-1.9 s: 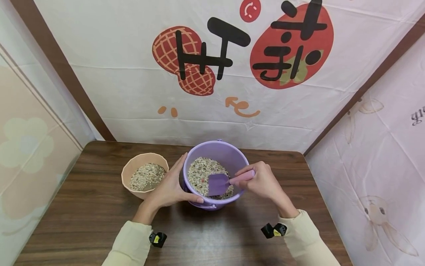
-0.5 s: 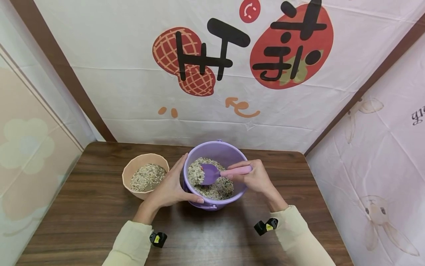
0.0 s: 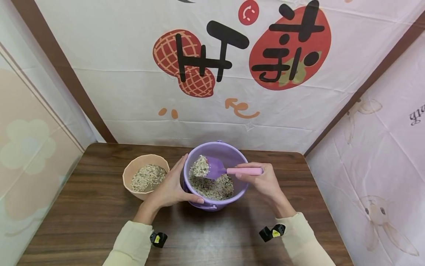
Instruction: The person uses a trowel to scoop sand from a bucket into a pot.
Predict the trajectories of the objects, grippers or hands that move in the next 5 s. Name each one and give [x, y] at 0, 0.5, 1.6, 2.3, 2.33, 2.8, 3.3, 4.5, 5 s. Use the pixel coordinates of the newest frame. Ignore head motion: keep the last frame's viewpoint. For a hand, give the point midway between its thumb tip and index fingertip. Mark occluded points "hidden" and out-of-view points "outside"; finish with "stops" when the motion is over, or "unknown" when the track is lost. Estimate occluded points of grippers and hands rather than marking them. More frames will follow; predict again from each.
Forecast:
purple trowel with pink handle: [226, 171] [240, 173] [240, 175] [240, 175] [240, 175] [240, 175] [240, 172] [172, 169] [166, 171]
left hand: [188, 174] [188, 174] [170, 173] [130, 175] stops
right hand: [228, 171] [242, 174] [241, 176] [241, 176] [241, 176] [242, 176] [241, 173] [173, 166] [163, 169]

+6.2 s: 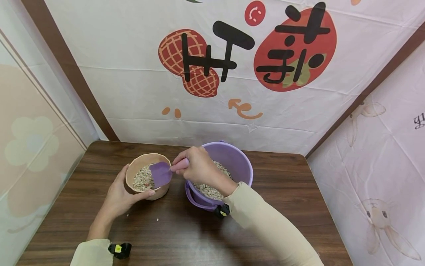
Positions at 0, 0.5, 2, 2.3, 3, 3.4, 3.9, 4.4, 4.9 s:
purple trowel with pink handle: [171, 170] [189, 163] [243, 172] [243, 172] [243, 172] [243, 172] [241, 176] [238, 180] [233, 175]
left hand: [132, 176] [132, 176] [132, 176] [133, 175] [175, 175] [189, 174] [191, 174] unknown
right hand: [166, 168] [186, 164] [242, 173] [242, 173] [243, 173] [242, 173] [239, 175] [233, 178] [229, 174]

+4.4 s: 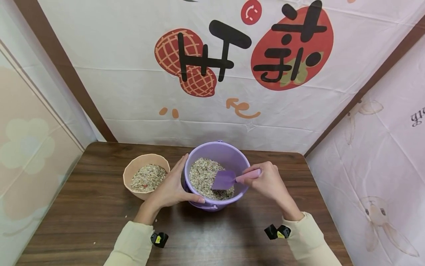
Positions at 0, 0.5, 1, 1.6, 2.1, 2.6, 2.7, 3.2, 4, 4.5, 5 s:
purple trowel with pink handle: [236, 180] [231, 175] [225, 170] [222, 168] [219, 173] [224, 172] [225, 172] [240, 173] [241, 177] stops
right hand: [231, 178] [227, 174] [223, 169] [220, 167] [218, 172] [225, 171] [226, 171] [241, 173] [244, 177] stops

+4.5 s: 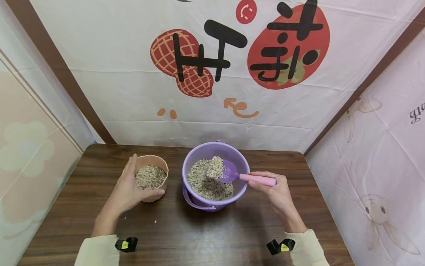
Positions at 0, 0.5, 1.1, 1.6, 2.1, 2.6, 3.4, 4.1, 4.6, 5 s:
purple trowel with pink handle: [239, 177] [239, 176] [225, 169] [195, 167] [179, 170] [175, 172] [175, 175] [183, 171] [207, 165] [229, 166]
left hand: [140, 170] [130, 176] unknown
right hand: [241, 177] [241, 177] [228, 170] [196, 166] [179, 166] [171, 170] [170, 173] [177, 169] [207, 165] [230, 166]

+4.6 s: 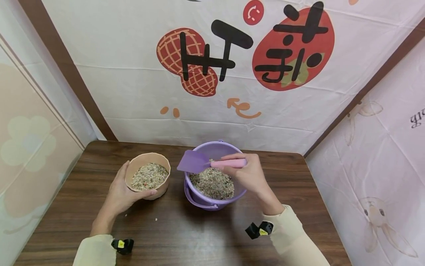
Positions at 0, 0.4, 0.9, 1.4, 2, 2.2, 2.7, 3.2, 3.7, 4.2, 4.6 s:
purple trowel with pink handle: [211, 164] [232, 166] [242, 172] [243, 175] [242, 174] [242, 175] [242, 176] [240, 180] [234, 185] [231, 184] [224, 180]
right hand: [211, 164] [233, 166] [243, 173] [243, 176] [243, 176] [242, 176] [241, 177] [236, 181] [233, 182] [229, 181] [222, 178]

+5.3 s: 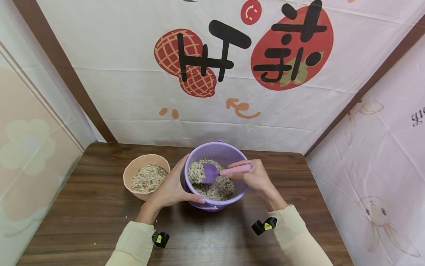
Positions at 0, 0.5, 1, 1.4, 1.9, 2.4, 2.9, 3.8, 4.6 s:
purple trowel with pink handle: [220, 173] [223, 170] [236, 169] [243, 173] stops
right hand: [218, 171] [225, 170] [237, 170] [245, 173] stops

